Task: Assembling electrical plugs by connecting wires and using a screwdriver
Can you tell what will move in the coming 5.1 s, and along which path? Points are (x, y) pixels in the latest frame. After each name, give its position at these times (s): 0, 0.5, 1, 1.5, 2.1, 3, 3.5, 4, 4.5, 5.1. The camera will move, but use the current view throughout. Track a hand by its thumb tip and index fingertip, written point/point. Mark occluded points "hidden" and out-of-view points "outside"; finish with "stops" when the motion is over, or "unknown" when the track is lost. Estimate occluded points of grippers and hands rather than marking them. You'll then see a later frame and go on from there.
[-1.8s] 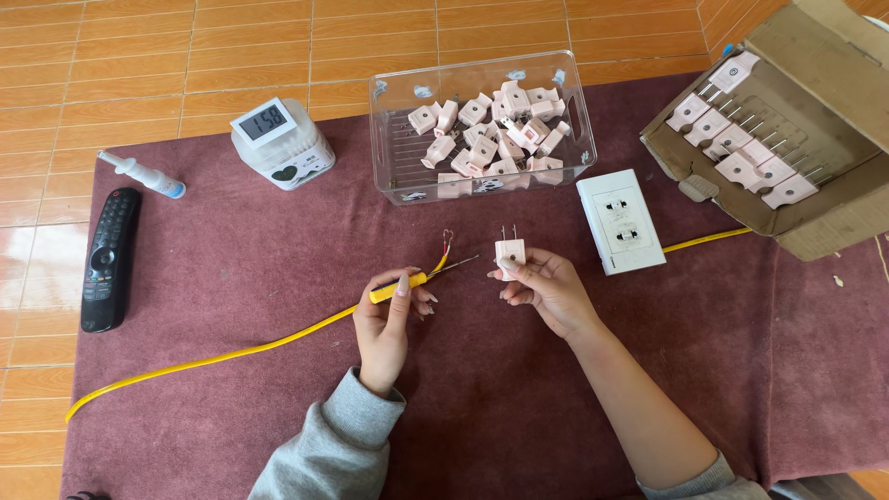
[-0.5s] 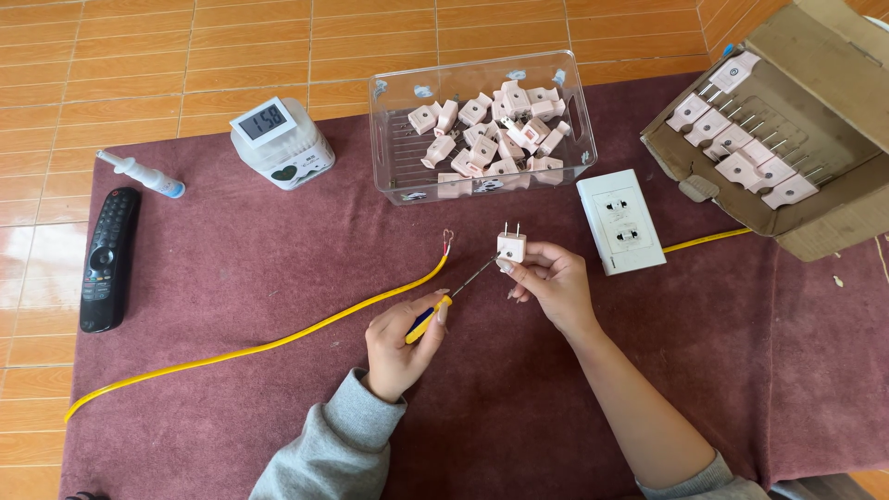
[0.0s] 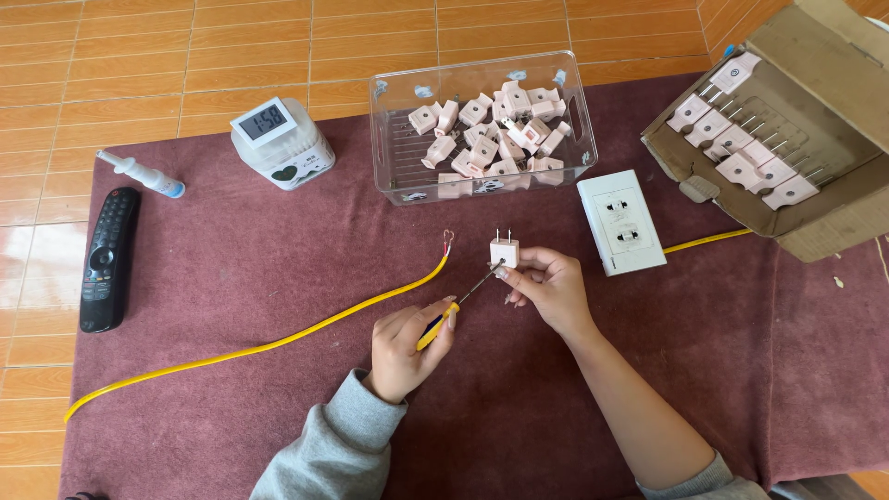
yellow-handled screwdriver: (454, 307) (454, 294) (449, 288) (445, 287) (448, 289) (445, 290) (447, 289) (448, 292) (448, 287) (451, 297)
pink two-pin plug: (504, 256) (506, 251) (509, 249) (504, 251) (505, 251) (505, 251) (508, 251) (508, 250) (568, 222) (756, 116)
left hand: (452, 317)/(453, 304) (448, 309)/(433, 267) (449, 300)/(447, 274) (437, 296)/(416, 257) (449, 301)/(432, 266) (419, 286)/(401, 251) (432, 289)/(437, 271) (437, 292)/(446, 275) (444, 290)/(453, 277) (450, 306)/(455, 288)
right hand: (502, 273)/(508, 256) (505, 268)/(515, 248) (506, 264)/(516, 240) (503, 268)/(512, 242) (503, 266)/(513, 240) (506, 267)/(516, 240) (506, 269)/(515, 242) (509, 267)/(519, 244) (555, 235)/(577, 220) (748, 116)/(750, 121)

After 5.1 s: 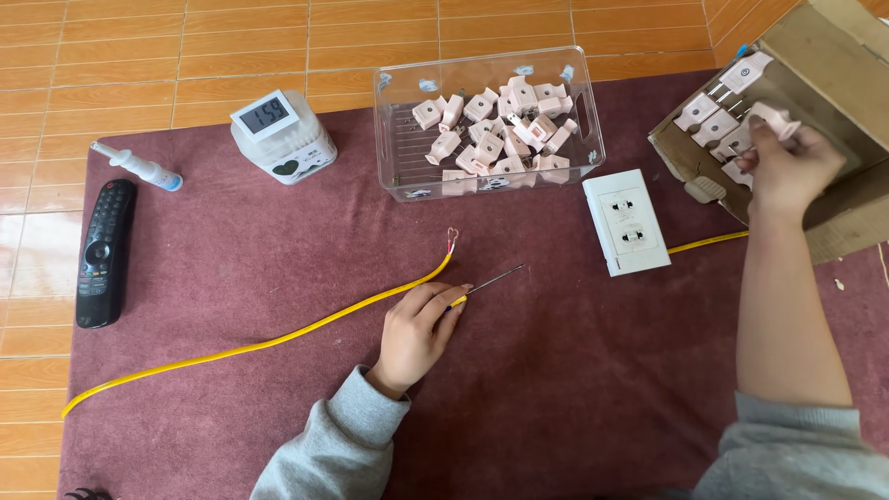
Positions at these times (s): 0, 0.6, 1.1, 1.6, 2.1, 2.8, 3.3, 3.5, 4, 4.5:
pink two-pin plug: (774, 121) (786, 100) stops
pink two-pin plug: (444, 146) (444, 146) (423, 146) (428, 134) (536, 264) (526, 260) (529, 263) (532, 259) stops
right hand: (760, 119)/(762, 124) (754, 124)/(782, 97) (435, 159)/(418, 142) (428, 137)/(424, 123) (545, 256)/(529, 244) (545, 252)/(523, 254) (525, 278)/(517, 255) (525, 273)/(523, 253) (550, 257)/(526, 245) (555, 254)/(532, 255)

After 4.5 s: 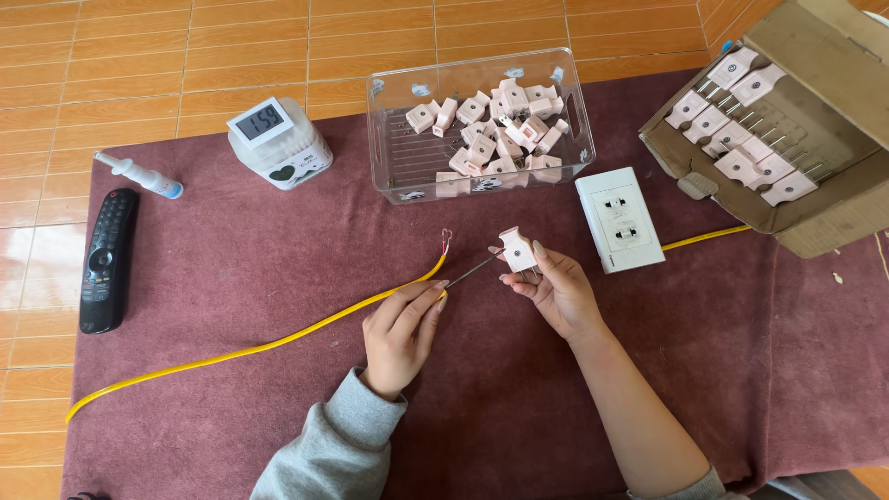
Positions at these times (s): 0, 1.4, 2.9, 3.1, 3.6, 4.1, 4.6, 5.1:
left hand: (440, 298)/(446, 287) (416, 278)/(441, 297) (432, 287)/(443, 281) (452, 299)/(445, 272) (441, 295)/(447, 283) stops
right hand: (539, 248)/(517, 250) (515, 272)/(516, 250) (517, 267)/(515, 251) (519, 265)/(518, 248) (518, 263)/(517, 248) (516, 266)/(515, 240) (521, 264)/(511, 250) (533, 254)/(515, 247)

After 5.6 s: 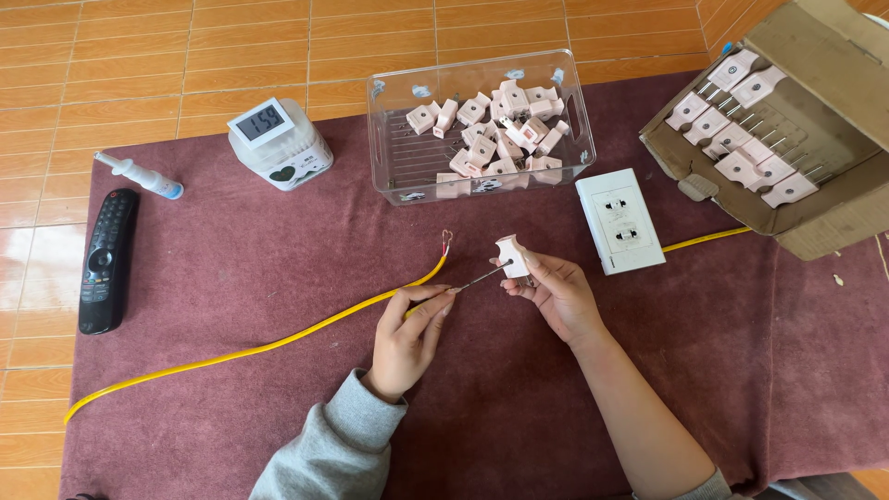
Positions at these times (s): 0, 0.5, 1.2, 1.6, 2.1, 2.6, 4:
pink two-pin plug: (513, 257) (510, 253) (509, 256) (508, 257) (506, 258) (512, 257) (522, 275)
left hand: (446, 304)/(455, 292) (444, 296)/(442, 275) (447, 296)/(444, 276) (448, 295)/(444, 276) (428, 282)/(442, 285) (450, 297)/(445, 276) (416, 282)/(434, 293)
right hand: (527, 257)/(510, 250) (517, 269)/(518, 245) (515, 270)/(515, 246) (513, 272)/(513, 247) (512, 275)/(513, 248) (513, 273)/(512, 246) (504, 281)/(511, 274)

